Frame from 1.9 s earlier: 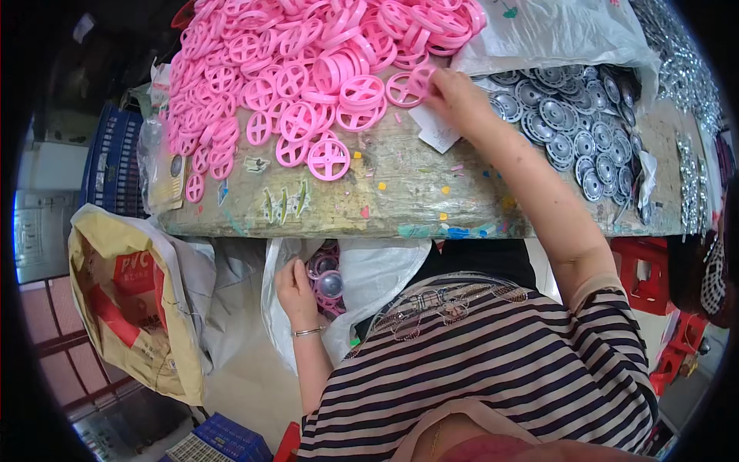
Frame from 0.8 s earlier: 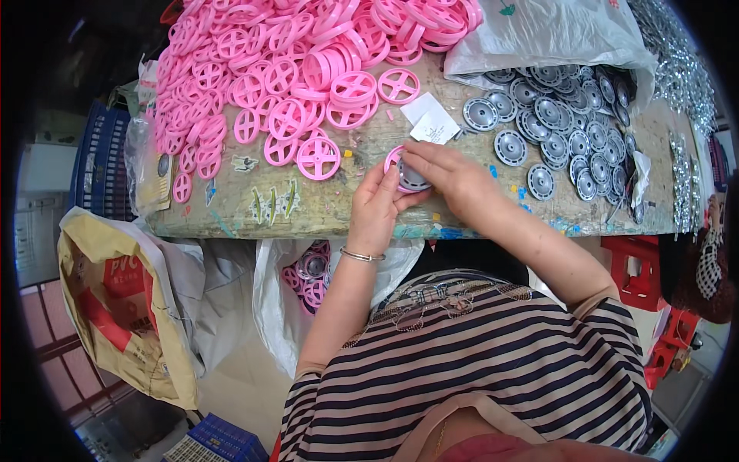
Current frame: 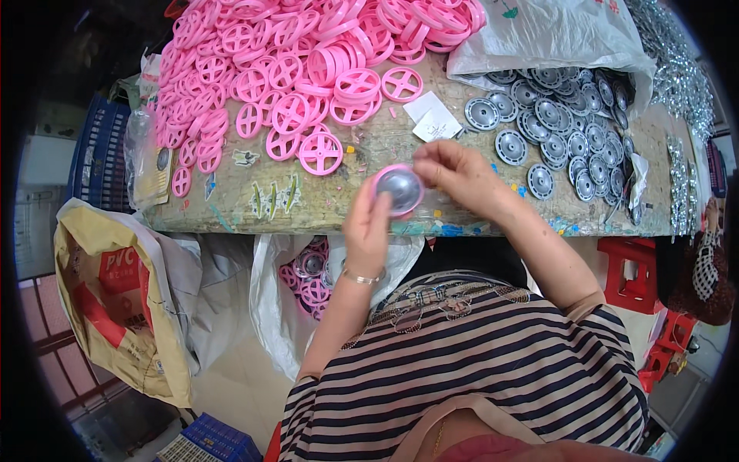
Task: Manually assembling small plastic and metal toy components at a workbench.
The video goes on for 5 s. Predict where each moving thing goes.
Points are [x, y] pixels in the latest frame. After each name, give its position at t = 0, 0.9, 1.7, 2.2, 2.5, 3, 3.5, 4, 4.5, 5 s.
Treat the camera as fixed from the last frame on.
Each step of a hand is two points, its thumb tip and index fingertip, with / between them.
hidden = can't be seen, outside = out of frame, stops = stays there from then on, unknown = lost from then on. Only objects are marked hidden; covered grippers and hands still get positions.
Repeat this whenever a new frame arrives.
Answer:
pink plastic wheel: [402, 84] [401, 173] [412, 166] [386, 203] [315, 271] hidden hidden hidden hidden hidden
silver hubcap disc: [482, 113] [482, 113] [417, 168] [387, 206] [317, 270] hidden hidden hidden hidden hidden
pink plastic wheel: [357, 85] [357, 85] [357, 85] [357, 85] [357, 86] [397, 183] [397, 168] [408, 173] [331, 232] hidden
silver hubcap disc: [501, 106] [501, 106] [501, 106] [501, 106] [501, 106] [501, 106] [477, 99] [408, 176] [332, 232] hidden
pink plastic wheel: hidden hidden hidden hidden hidden [367, 91] [367, 91] [367, 91] [367, 91] [386, 127]
left hand: [383, 196]/[385, 177] [389, 168]/[396, 153] [412, 178]/[409, 149] [364, 196]/[371, 181] [293, 265]/[292, 257] [387, 169]/[386, 155] [385, 165]/[397, 153] [403, 183]/[403, 156] [309, 225]/[316, 212] [340, 203]/[343, 179]
right hand: [419, 173]/[417, 159] [446, 167]/[444, 158] [425, 165]/[417, 138] [414, 172]/[411, 164] [361, 96]/[367, 82] [418, 176]/[414, 175] [479, 106]/[478, 94] [412, 173]/[406, 156] [390, 127]/[390, 115] [397, 141]/[403, 137]

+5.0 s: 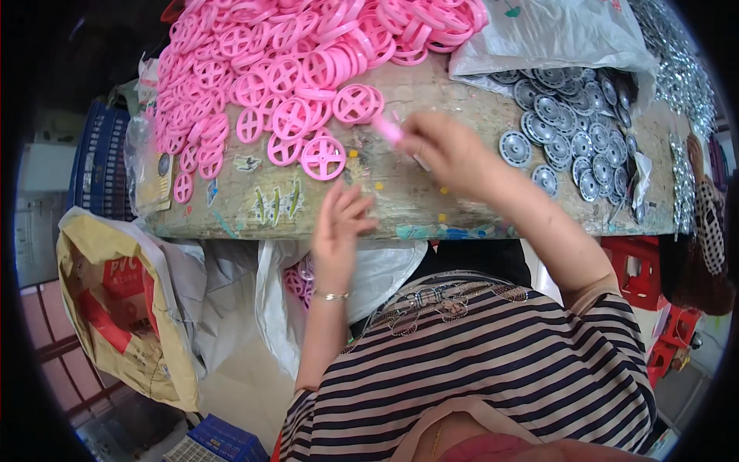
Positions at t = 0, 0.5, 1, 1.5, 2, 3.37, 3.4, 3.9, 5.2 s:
pink plastic wheel: [389, 131] [418, 169] [415, 167] [415, 166] [411, 181] hidden hidden hidden hidden
silver hubcap disc: hidden hidden [504, 86] [417, 168] [412, 183] hidden hidden hidden hidden
pink plastic wheel: [323, 158] [323, 158] [323, 158] [323, 158] [323, 158] [407, 168] [405, 168] [408, 168] hidden
silver hubcap disc: hidden hidden hidden [497, 118] [497, 118] [492, 113] [490, 112] [410, 171] hidden
pink plastic wheel: [358, 103] [358, 103] [358, 103] [358, 103] [358, 103] [358, 103] [358, 103] [358, 103] [397, 86]
left hand: [344, 208]/[346, 184] [396, 163]/[405, 150] [392, 164]/[402, 149] [401, 168]/[407, 148] [394, 179]/[400, 158] [392, 168]/[401, 159] [391, 168]/[401, 158] [405, 180]/[403, 153] [315, 264]/[299, 247]
right hand: [401, 145]/[407, 140] [543, 86]/[555, 67] [501, 93]/[499, 83] [427, 167]/[420, 146] [416, 176]/[418, 165] [492, 124]/[495, 96] [490, 126]/[491, 98] [422, 163]/[417, 140] [403, 112]/[406, 98]

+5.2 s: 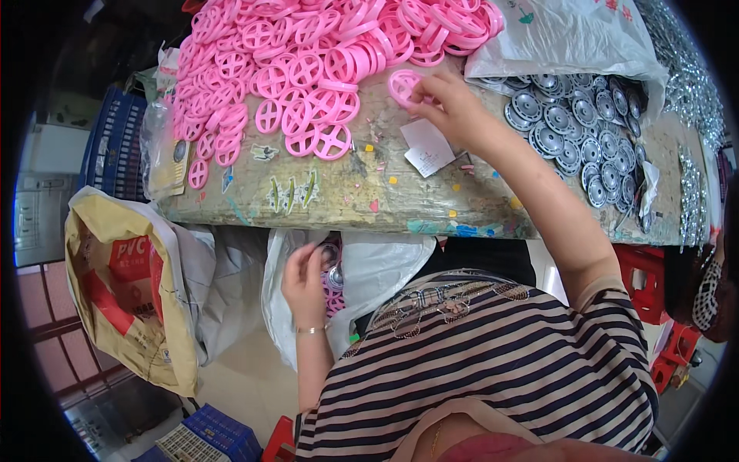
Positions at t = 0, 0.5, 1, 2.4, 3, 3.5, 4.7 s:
pink plastic wheel: [408, 88] [416, 167] [414, 166] hidden hidden hidden hidden
silver hubcap disc: hidden [458, 122] [417, 170] hidden hidden hidden hidden
pink plastic wheel: [411, 93] [411, 93] [411, 93] [402, 122] [430, 171] [429, 168] hidden
silver hubcap disc: hidden [524, 104] [524, 104] [524, 104] [528, 102] [433, 169] hidden
left hand: [323, 259]/[307, 242] [406, 164]/[410, 147] [393, 163]/[412, 153] [329, 225]/[335, 207] [419, 171]/[421, 154] [425, 178]/[422, 149] [330, 236]/[334, 229]
right hand: [412, 112]/[416, 99] [461, 121]/[464, 102] [440, 181]/[412, 154] [412, 145]/[418, 135] [518, 103]/[524, 91] [444, 162]/[439, 136] [458, 32]/[455, 17]

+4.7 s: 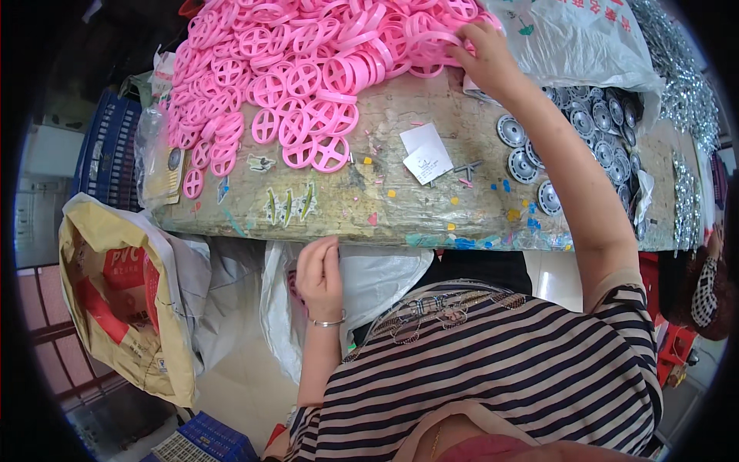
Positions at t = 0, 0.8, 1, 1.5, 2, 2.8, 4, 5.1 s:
pink plastic wheel: [439, 47] [407, 182] [403, 184] [409, 187] [409, 189] [416, 196] [409, 192] hidden
silver hubcap disc: hidden hidden hidden hidden hidden [500, 100] [410, 195] hidden
pink plastic wheel: hidden [431, 118] [431, 118] [431, 118] [431, 118] [431, 118] [431, 118] [434, 136]
left hand: [328, 249]/[332, 242] [396, 183]/[396, 177] [392, 186]/[394, 176] [396, 188]/[401, 178] [399, 193]/[403, 185] [410, 212]/[411, 189] [401, 194]/[401, 165] [384, 202]/[372, 175]
right hand: [457, 43]/[455, 28] [556, 171]/[576, 146] [519, 143]/[540, 114] [556, 73]/[555, 59] [506, 27]/[516, 7] [493, 99]/[495, 77] [411, 197]/[411, 181] [453, 118]/[442, 127]

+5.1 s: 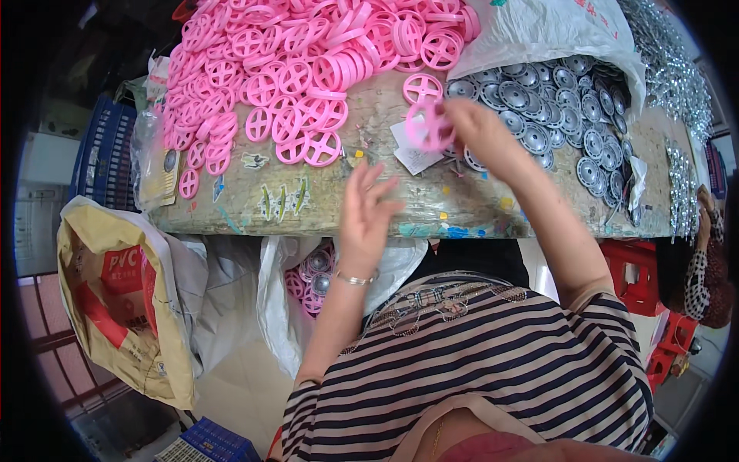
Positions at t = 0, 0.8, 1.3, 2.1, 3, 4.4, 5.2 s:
pink plastic wheel: [430, 126] [410, 170] [403, 170] [417, 175] hidden hidden hidden
silver hubcap disc: hidden [443, 117] [427, 146] [419, 177] hidden hidden hidden
pink plastic wheel: [423, 90] [423, 90] [423, 90] [423, 90] [406, 107] [410, 185] hidden
silver hubcap disc: [477, 157] [477, 157] [477, 157] [477, 157] [477, 157] [410, 189] hidden
left hand: [381, 190]/[369, 163] [401, 174]/[403, 156] [399, 174]/[399, 156] [409, 183]/[411, 159] [309, 248]/[312, 233] [401, 190]/[402, 164] [312, 245]/[310, 230]
right hand: [448, 108]/[437, 117] [452, 111]/[446, 104] [436, 153]/[425, 122] [425, 176]/[425, 164] [419, 126]/[421, 115] [414, 192]/[416, 177] [439, 74]/[443, 41]

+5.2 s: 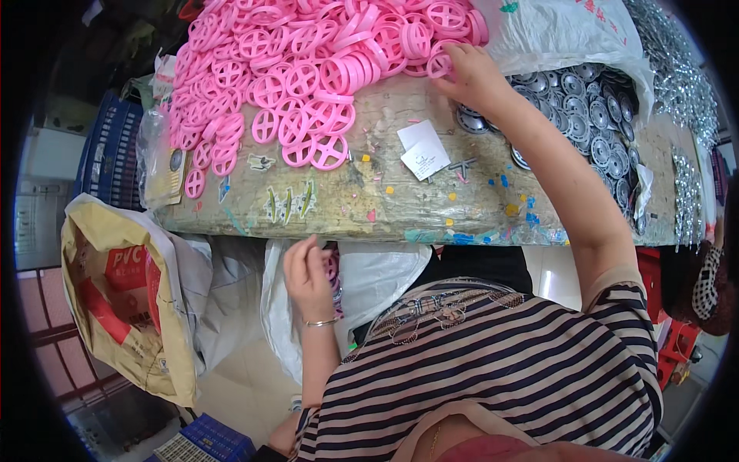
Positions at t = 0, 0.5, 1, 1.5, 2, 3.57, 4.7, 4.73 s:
pink plastic wheel: [445, 62] [425, 175] [426, 175] [421, 175] [410, 197] hidden hidden hidden
silver hubcap disc: hidden hidden [517, 90] [423, 177] [411, 198] hidden hidden hidden
pink plastic wheel: hidden [445, 55] [445, 55] [445, 55] [445, 55] [411, 172] [418, 179] [413, 180]
silver hubcap disc: hidden hidden [456, 101] [456, 101] [456, 101] [433, 122] [418, 182] [414, 183]
left hand: [314, 252]/[312, 237] [418, 183]/[418, 178] [414, 176]/[417, 167] [415, 186]/[414, 160] [396, 199]/[395, 178] [403, 179]/[410, 162] stops
right hand: [439, 80]/[442, 45] [499, 121]/[495, 115] [514, 92]/[517, 78] [432, 170]/[432, 148] [422, 182]/[418, 181] [446, 125]/[438, 112] [425, 181]/[420, 171] [425, 182]/[419, 172]

